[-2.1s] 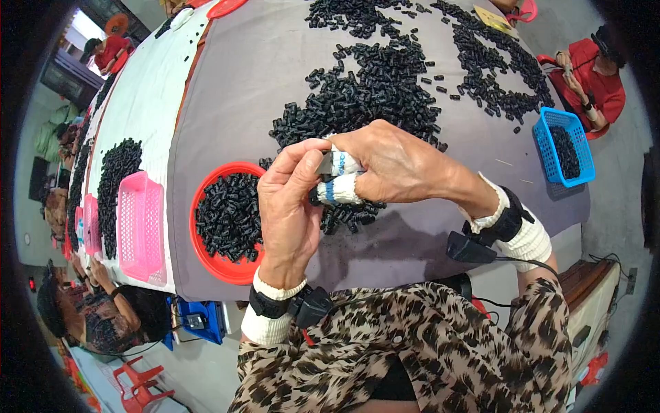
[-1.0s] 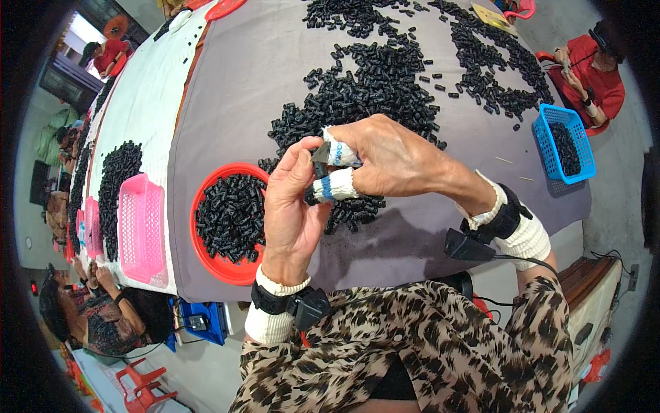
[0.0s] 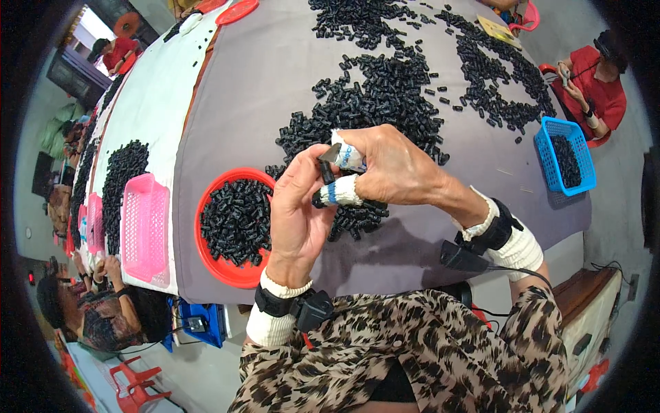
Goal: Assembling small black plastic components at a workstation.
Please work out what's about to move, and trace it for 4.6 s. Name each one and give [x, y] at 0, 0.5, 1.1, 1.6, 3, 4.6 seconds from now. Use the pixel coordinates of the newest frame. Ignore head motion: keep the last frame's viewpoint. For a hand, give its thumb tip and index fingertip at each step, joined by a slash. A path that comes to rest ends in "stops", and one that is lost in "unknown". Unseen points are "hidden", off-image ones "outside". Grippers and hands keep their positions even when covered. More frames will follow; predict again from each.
small metal trimming blade: [331, 154] [323, 158] [303, 178] [344, 144] [317, 162] [322, 161]
small black plastic component: [327, 172] [313, 175] [300, 191] hidden hidden hidden
left hand: [305, 158]/[322, 145] [291, 166]/[309, 152] [282, 176]/[294, 164] [244, 204]/[243, 196] [289, 172]/[303, 152] [299, 168]/[316, 150]
right hand: [333, 188]/[342, 166] [316, 198]/[333, 175] [298, 209]/[310, 185] [350, 161]/[353, 162] [310, 202]/[328, 177] [320, 199]/[334, 176]

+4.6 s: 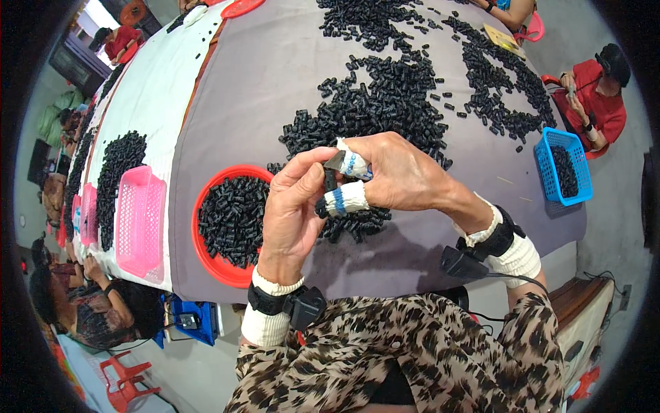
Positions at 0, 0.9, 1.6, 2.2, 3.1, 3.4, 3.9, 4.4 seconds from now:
left hand: [312, 166]/[329, 149] [322, 168]/[334, 153] [314, 166]/[328, 148] [314, 169]/[330, 151] [329, 166]/[335, 147] [318, 161]/[331, 147] [318, 164]/[329, 148] [301, 166]/[316, 151]
right hand: [332, 199]/[346, 176] [340, 202]/[342, 180] [339, 200]/[355, 179] [348, 195]/[361, 180] [343, 189]/[354, 169] [342, 193]/[354, 171] [344, 196]/[355, 179] [346, 193]/[345, 178]

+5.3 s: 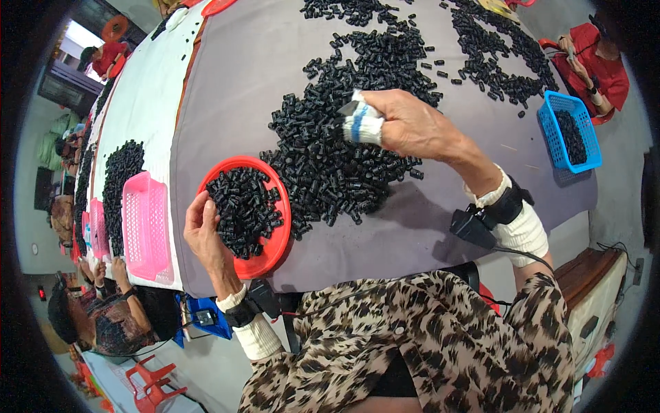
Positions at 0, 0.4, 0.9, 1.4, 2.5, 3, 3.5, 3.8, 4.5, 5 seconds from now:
small metal trimming blade: [349, 108] [381, 126] [387, 130] [302, 107] [310, 76] [315, 102] [303, 102] [298, 111] [301, 122] [304, 127]
small black plastic component: hidden hidden hidden [281, 129] [280, 133] [282, 127] [281, 126] [287, 131] [300, 140] [306, 144]
left hand: [217, 197]/[217, 187] [343, 182]/[339, 174] [354, 178]/[354, 167] [256, 124]/[276, 107] [269, 141]/[277, 107] [263, 128]/[269, 106] [259, 128]/[271, 101] [268, 133]/[277, 107] [281, 133]/[292, 109] [288, 133]/[297, 111]
right hand: [360, 128]/[358, 126] [392, 135]/[397, 135] [396, 144]/[397, 147] [298, 153]/[315, 124] [297, 125]/[306, 107] [302, 150]/[293, 98] [296, 151]/[308, 105] [299, 152]/[320, 119] [303, 170]/[321, 128] [312, 155]/[328, 135]

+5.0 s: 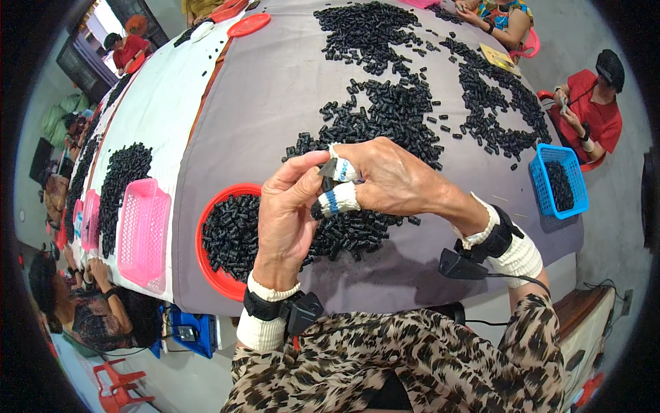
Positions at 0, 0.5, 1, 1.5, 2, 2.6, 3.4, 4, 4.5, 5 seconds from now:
small metal trimming blade: [328, 168] [337, 165] [338, 166] [334, 176] [337, 164] [338, 167] [334, 170] [336, 172] [340, 163] [344, 159]
right hand: [334, 194]/[346, 178] [337, 197]/[348, 178] [335, 206]/[349, 178] [335, 205]/[345, 181] [341, 196]/[354, 178] [346, 196]/[355, 181] [332, 207]/[347, 182] [334, 210]/[355, 185] [345, 197]/[351, 180] [343, 197]/[354, 174]

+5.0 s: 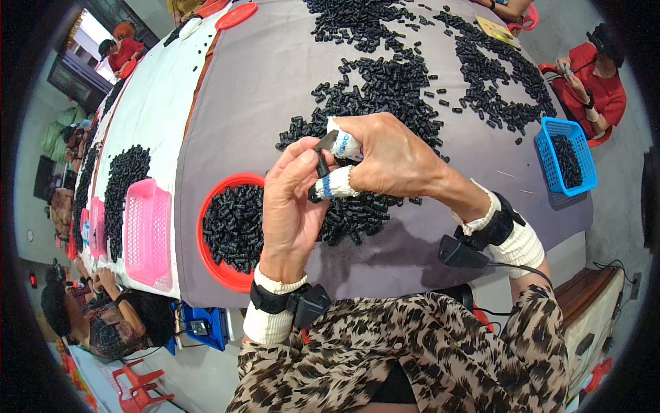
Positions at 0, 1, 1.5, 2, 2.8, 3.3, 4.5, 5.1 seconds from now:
small metal trimming blade: [327, 141] [321, 158] [323, 166] [324, 154] [388, 135] [420, 140] [275, 137] [276, 142]
small black plastic component: [322, 164] [323, 175] [322, 180] [326, 170] hidden hidden hidden hidden
left hand: [307, 152]/[314, 139] [301, 162]/[312, 144] [300, 162]/[311, 148] [317, 173]/[314, 152] [356, 202]/[352, 187] [407, 210]/[410, 203] [238, 171]/[247, 152] [241, 168]/[248, 148]
right hand: [328, 181]/[340, 157] [326, 193]/[343, 172] [334, 191]/[344, 175] [326, 193]/[338, 169] [407, 153]/[400, 152] [436, 159]/[421, 157] [266, 182]/[276, 162] [273, 180]/[279, 160]

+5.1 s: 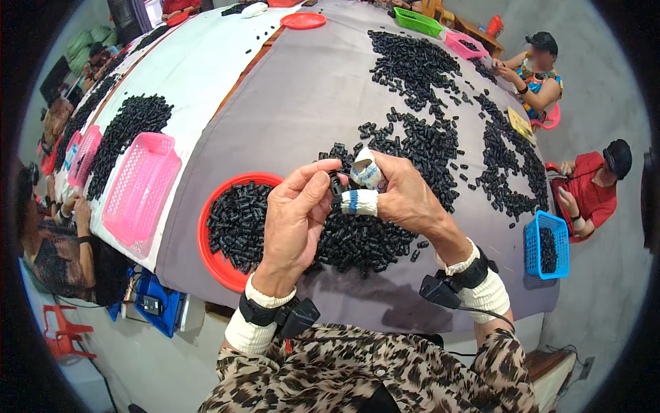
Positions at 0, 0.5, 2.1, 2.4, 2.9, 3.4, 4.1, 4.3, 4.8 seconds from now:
small metal trimming blade: [361, 166] [354, 176] [364, 190] [369, 185] [365, 187] [362, 195] [375, 184] [375, 184] [367, 176]
small black plastic component: [335, 184] [339, 187] [361, 201] [365, 200] [364, 202] [363, 207] [368, 205] [368, 205] [292, 202]
left hand: [324, 175]/[332, 159] [327, 186]/[335, 164] [349, 187]/[357, 171] [353, 190]/[362, 173] [354, 188]/[361, 173] [355, 193]/[360, 176] [367, 191]/[367, 177] [367, 192]/[366, 179] [292, 186]/[296, 180]
right hand: [347, 198]/[353, 182] [340, 213]/[352, 193] [364, 215]/[375, 202] [360, 226]/[376, 206] [360, 223]/[372, 203] [360, 219]/[367, 203] [365, 220]/[376, 203] [366, 219]/[377, 202] [365, 199]/[373, 195]

